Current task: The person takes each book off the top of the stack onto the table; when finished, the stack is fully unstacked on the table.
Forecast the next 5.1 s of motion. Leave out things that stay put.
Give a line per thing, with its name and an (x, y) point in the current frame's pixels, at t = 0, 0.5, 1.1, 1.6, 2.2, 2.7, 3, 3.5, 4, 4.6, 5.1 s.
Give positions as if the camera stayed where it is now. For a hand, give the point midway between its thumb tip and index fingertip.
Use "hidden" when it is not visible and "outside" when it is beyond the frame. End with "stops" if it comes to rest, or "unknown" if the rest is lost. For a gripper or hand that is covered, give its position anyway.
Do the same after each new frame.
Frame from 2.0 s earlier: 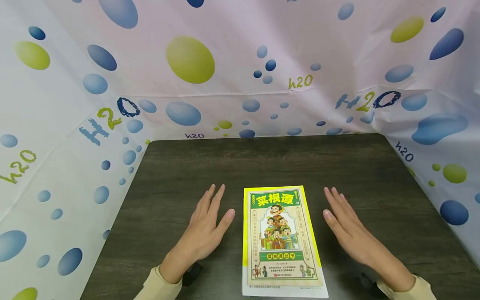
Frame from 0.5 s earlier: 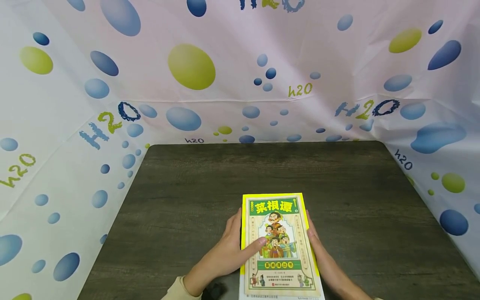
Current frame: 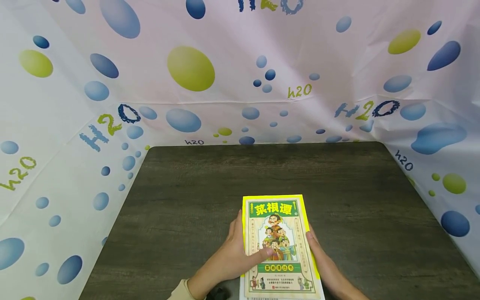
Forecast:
cream and green illustrated book: (277, 245) (268, 244) (252, 240) (219, 204) (182, 175) (164, 173) (160, 175) stops
left hand: (262, 228) (258, 226) (235, 236) (197, 198) (159, 176) (144, 177) (142, 179) (140, 181) (138, 187) (140, 177) (174, 170)

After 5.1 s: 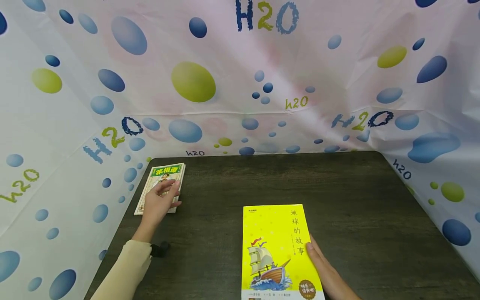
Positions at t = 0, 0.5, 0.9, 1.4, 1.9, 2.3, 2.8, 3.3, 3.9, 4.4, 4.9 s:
yellow book with sailing ship: (279, 253) (279, 253) (279, 253) (279, 253) (279, 253) (279, 253) (279, 253) (279, 253) (279, 251) (271, 250) (270, 249)
left hand: (175, 180) (204, 190) (214, 196) (228, 208) (237, 221) (244, 232) (252, 243) (259, 249) (260, 248) (248, 251) (242, 256)

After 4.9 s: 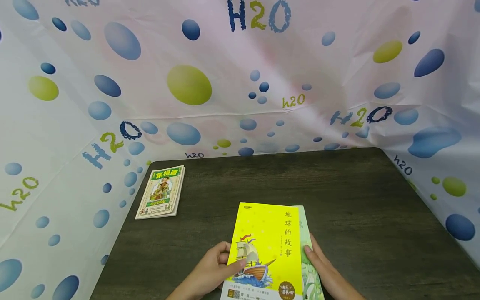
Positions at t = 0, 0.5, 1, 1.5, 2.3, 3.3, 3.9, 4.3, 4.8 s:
yellow book with sailing ship: (265, 252) (257, 249) (238, 227) (214, 195) (209, 186) stops
left hand: (243, 257) (235, 250) (219, 226) (196, 196) (190, 185) (189, 187) (190, 190) (191, 192) (204, 198)

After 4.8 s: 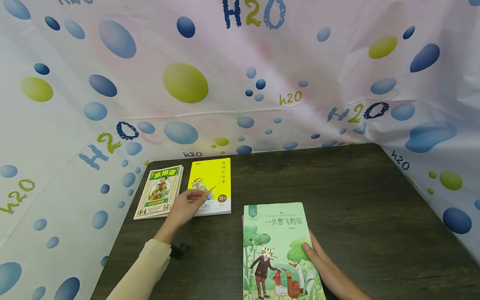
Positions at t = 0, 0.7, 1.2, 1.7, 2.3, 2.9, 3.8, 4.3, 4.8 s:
mint green book with cat: (281, 250) (281, 250) (281, 250) (281, 250) (278, 252) (265, 254) (258, 250) (254, 225) (255, 197)
left hand: (203, 196) (231, 212) (247, 234) (252, 245) (259, 248) (245, 254) (233, 250) (230, 224) (232, 199)

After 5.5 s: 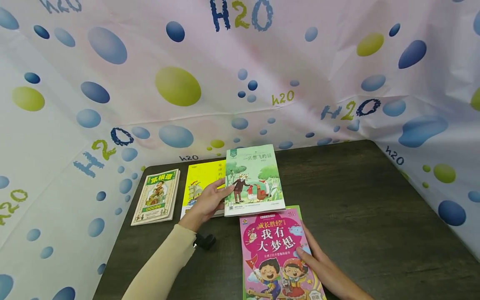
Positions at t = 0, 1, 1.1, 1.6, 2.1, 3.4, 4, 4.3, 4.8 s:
left hand: (234, 182) (239, 180) (239, 181) (241, 181) (237, 185) (230, 189) (236, 203) (237, 214) (237, 230)

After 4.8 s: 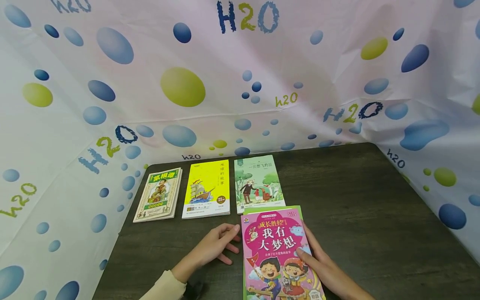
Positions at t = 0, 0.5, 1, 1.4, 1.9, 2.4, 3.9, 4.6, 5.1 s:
pink book with cartoon children: (279, 257) (279, 257) (279, 257) (280, 256) (283, 255) (290, 256) (312, 198) (314, 173) hidden
left hand: (238, 229) (243, 243) (245, 248) (243, 251) (246, 251) stops
right hand: (301, 233) (301, 233) (301, 233) (303, 232) (305, 234) (310, 248) (337, 192) (336, 168) unknown

